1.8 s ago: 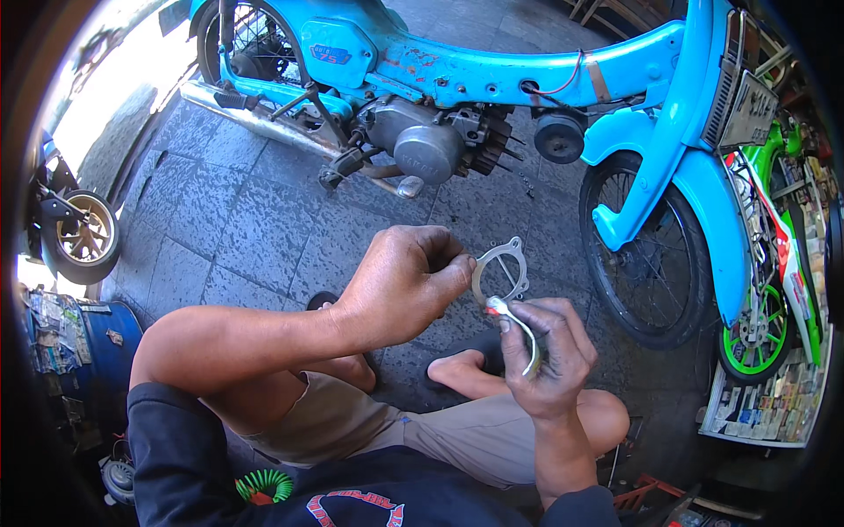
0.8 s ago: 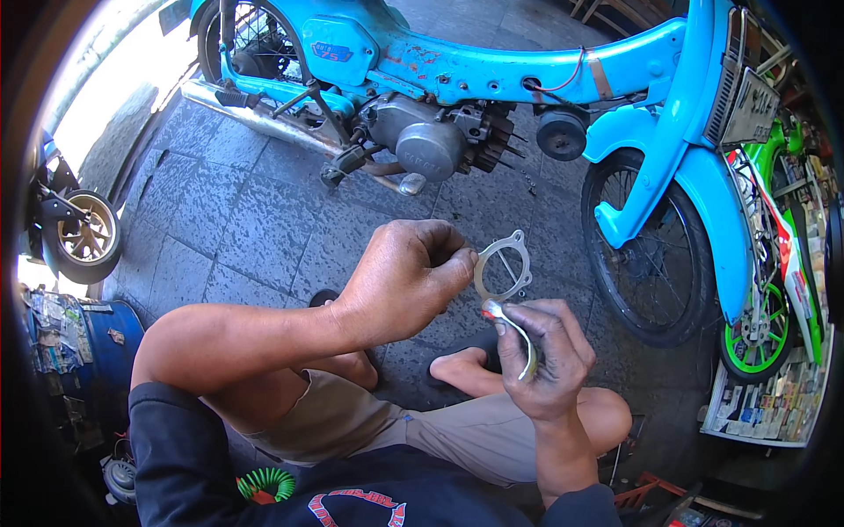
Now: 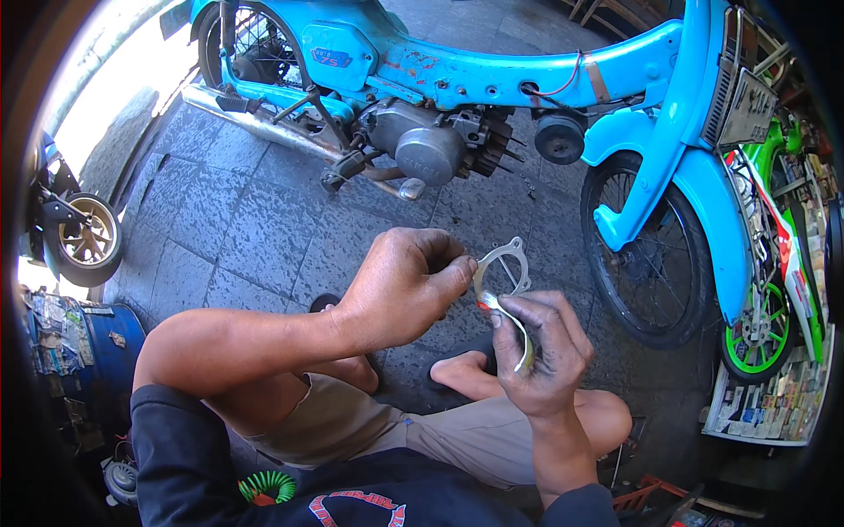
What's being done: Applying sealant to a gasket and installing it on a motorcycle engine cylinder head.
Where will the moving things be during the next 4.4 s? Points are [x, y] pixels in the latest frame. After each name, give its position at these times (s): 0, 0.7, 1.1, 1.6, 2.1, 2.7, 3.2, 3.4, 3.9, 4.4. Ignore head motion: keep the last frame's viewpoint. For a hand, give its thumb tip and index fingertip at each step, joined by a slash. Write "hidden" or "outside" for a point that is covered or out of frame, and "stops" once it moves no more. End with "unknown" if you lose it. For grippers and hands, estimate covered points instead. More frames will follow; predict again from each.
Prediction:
silver metal ring gasket: [501, 274] [504, 267] [501, 268] [500, 273] [501, 257] [496, 256] [495, 263] stops
white and red sealant tube: [517, 327] [523, 304] [521, 292] [547, 260] [570, 281] [588, 288] [562, 280] [554, 293] [563, 283] [558, 265]
left hand: [468, 262]/[459, 273] [470, 255]/[463, 270] [468, 257]/[464, 266] [463, 257]/[459, 264] [458, 241]/[457, 251] [459, 241]/[454, 252] stops
right hand: [496, 321]/[507, 298] [510, 296]/[514, 280] [507, 288]/[512, 269] [536, 255]/[543, 240] [555, 273]/[548, 268] [568, 275]/[569, 266] [542, 270]/[551, 257] [535, 283]/[541, 269] [548, 274]/[554, 261] [545, 257]/[550, 245]

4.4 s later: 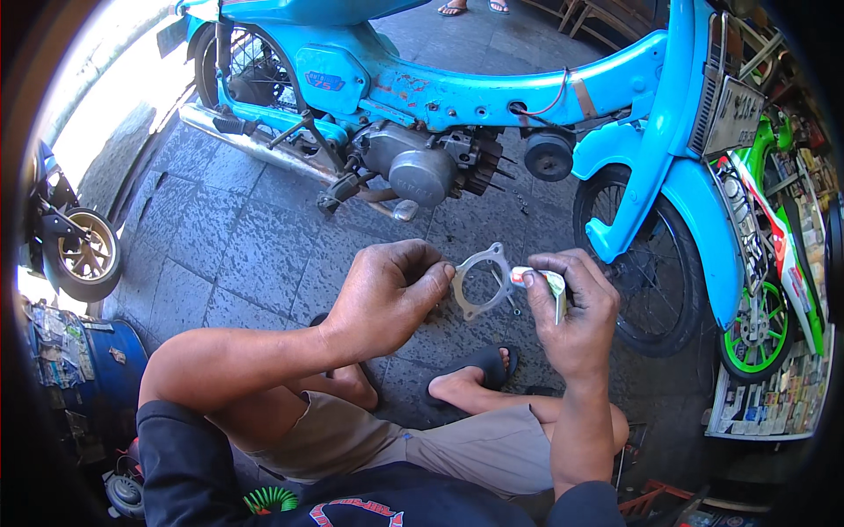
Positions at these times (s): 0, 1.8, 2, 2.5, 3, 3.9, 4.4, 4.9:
white and red sealant tube: [547, 283] [548, 306] [544, 308] [540, 312] [557, 303] [514, 296] [514, 320] [525, 282]
left hand: [447, 269]/[442, 278] [448, 286]/[459, 265] [454, 285]/[460, 268] [452, 288]/[455, 270] [448, 265]/[442, 269] [466, 290]/[458, 290] [461, 275]/[458, 280] [463, 284]/[458, 288]
right hand: [534, 276]/[538, 264] [528, 296]/[526, 285] [525, 299]/[522, 289] [524, 307]/[517, 296] [543, 293]/[543, 279] [504, 293]/[511, 280] [504, 313]/[506, 302] [515, 278]/[521, 268]

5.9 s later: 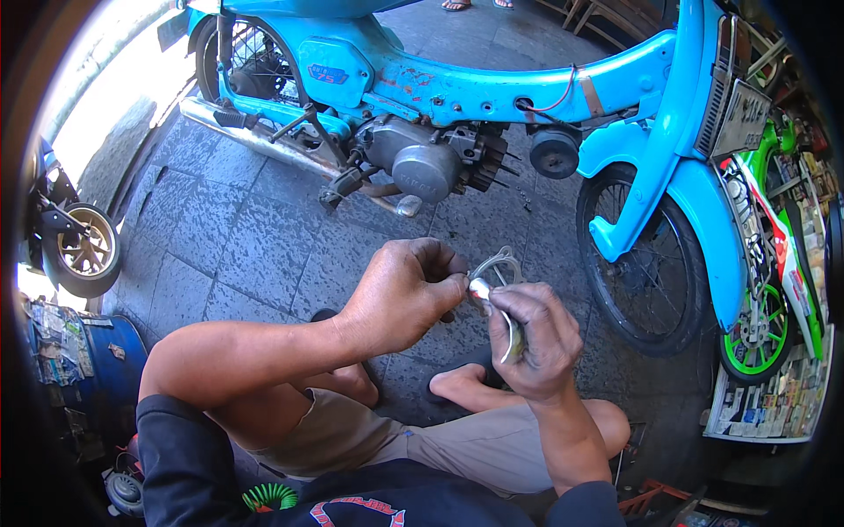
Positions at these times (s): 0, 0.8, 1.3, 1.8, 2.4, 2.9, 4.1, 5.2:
white and red sealant tube: [501, 315] [552, 297] [523, 319] [540, 302] [510, 330] [521, 325] [544, 262] [550, 269]
left hand: [465, 282]/[460, 285] [463, 276]/[459, 281] [462, 270]/[457, 274] [460, 269]/[454, 274] [460, 265]/[453, 271] [461, 264]/[454, 269] [458, 273]/[453, 270] [454, 263]/[451, 267]
right hand: [495, 303]/[502, 293] [543, 290]/[550, 281] [515, 310]/[520, 301] [530, 300]/[536, 291] [505, 320]/[511, 310] [511, 318]/[516, 309] [530, 256]/[542, 246] [538, 265]/[547, 255]

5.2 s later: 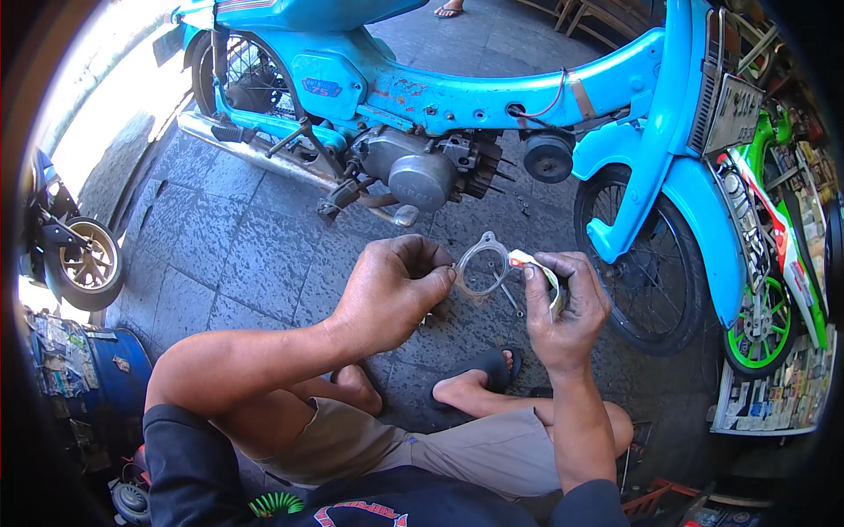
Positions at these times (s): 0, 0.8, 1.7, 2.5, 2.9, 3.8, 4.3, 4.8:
silver metal ring gasket: [483, 269] [483, 269] [484, 262] [485, 255] [485, 246] stops
white and red sealant tube: [545, 274] [548, 282] [534, 307] [533, 315] [494, 284] [506, 293] [498, 301] [492, 305]
left hand: [450, 272]/[447, 275] [451, 269]/[448, 276] [450, 264]/[446, 273] [451, 260]/[446, 263] [450, 261]/[444, 265] [447, 252]/[444, 257] stops
right hand: [533, 271]/[541, 260] [535, 281]/[543, 271] [522, 304]/[528, 295] [516, 311]/[523, 301] [483, 277]/[490, 265] [495, 287]/[499, 277] [492, 290]/[496, 282] [486, 295]/[493, 284]

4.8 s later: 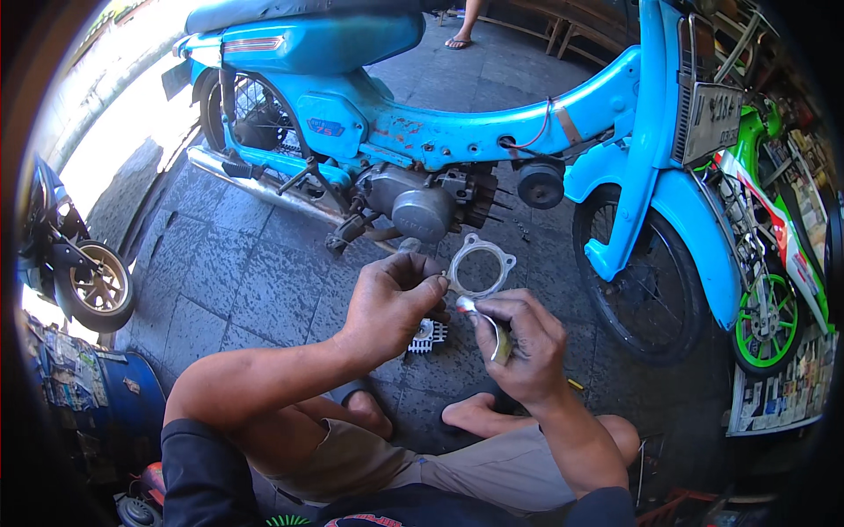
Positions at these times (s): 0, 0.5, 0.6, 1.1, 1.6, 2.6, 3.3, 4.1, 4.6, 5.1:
silver metal ring gasket: [479, 269] [479, 269] [480, 269] [480, 262] [476, 265] [468, 265] [485, 271] [512, 254] [526, 217] [524, 215]
white and red sealant tube: [488, 325] [495, 319] [491, 305] [488, 304] [484, 291] [573, 242] [519, 341] stops
left hand: [445, 278]/[443, 279] [448, 282]/[444, 283] [448, 285]/[445, 285] [445, 277]/[445, 280] [445, 279]/[444, 282] [435, 269]/[435, 274] [462, 271]/[460, 276] [497, 257]/[495, 260] [489, 280]/[486, 286] [486, 279]/[484, 284]
right hand: [483, 316]/[488, 306] [484, 309]/[489, 299] [479, 297]/[484, 286] [473, 302]/[478, 287] [470, 281]/[476, 273] [560, 241]/[562, 237] [516, 341]/[525, 326] [505, 270]/[521, 236] [529, 231]/[534, 207] [527, 228]/[529, 202]

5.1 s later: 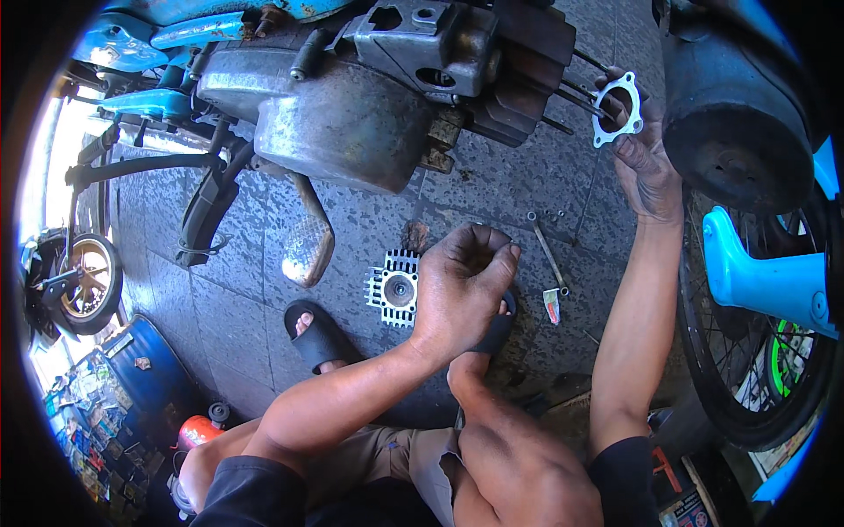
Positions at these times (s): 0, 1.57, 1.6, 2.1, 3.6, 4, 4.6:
silver metal ring gasket: [616, 109] [598, 104] [598, 104] [598, 105] [596, 94] [593, 102] [589, 93]
left hand: [512, 249]/[506, 253] [547, 186]/[543, 194] [549, 180]/[545, 189] [565, 132]/[571, 146] [581, 112]/[583, 125] [577, 106]/[573, 122] [566, 104]/[563, 134]
right hand: [620, 148]/[626, 82] [583, 138]/[608, 70] [583, 138]/[608, 70] [591, 137]/[608, 72] [583, 135]/[603, 69] [564, 155]/[592, 81] [555, 143]/[589, 80]

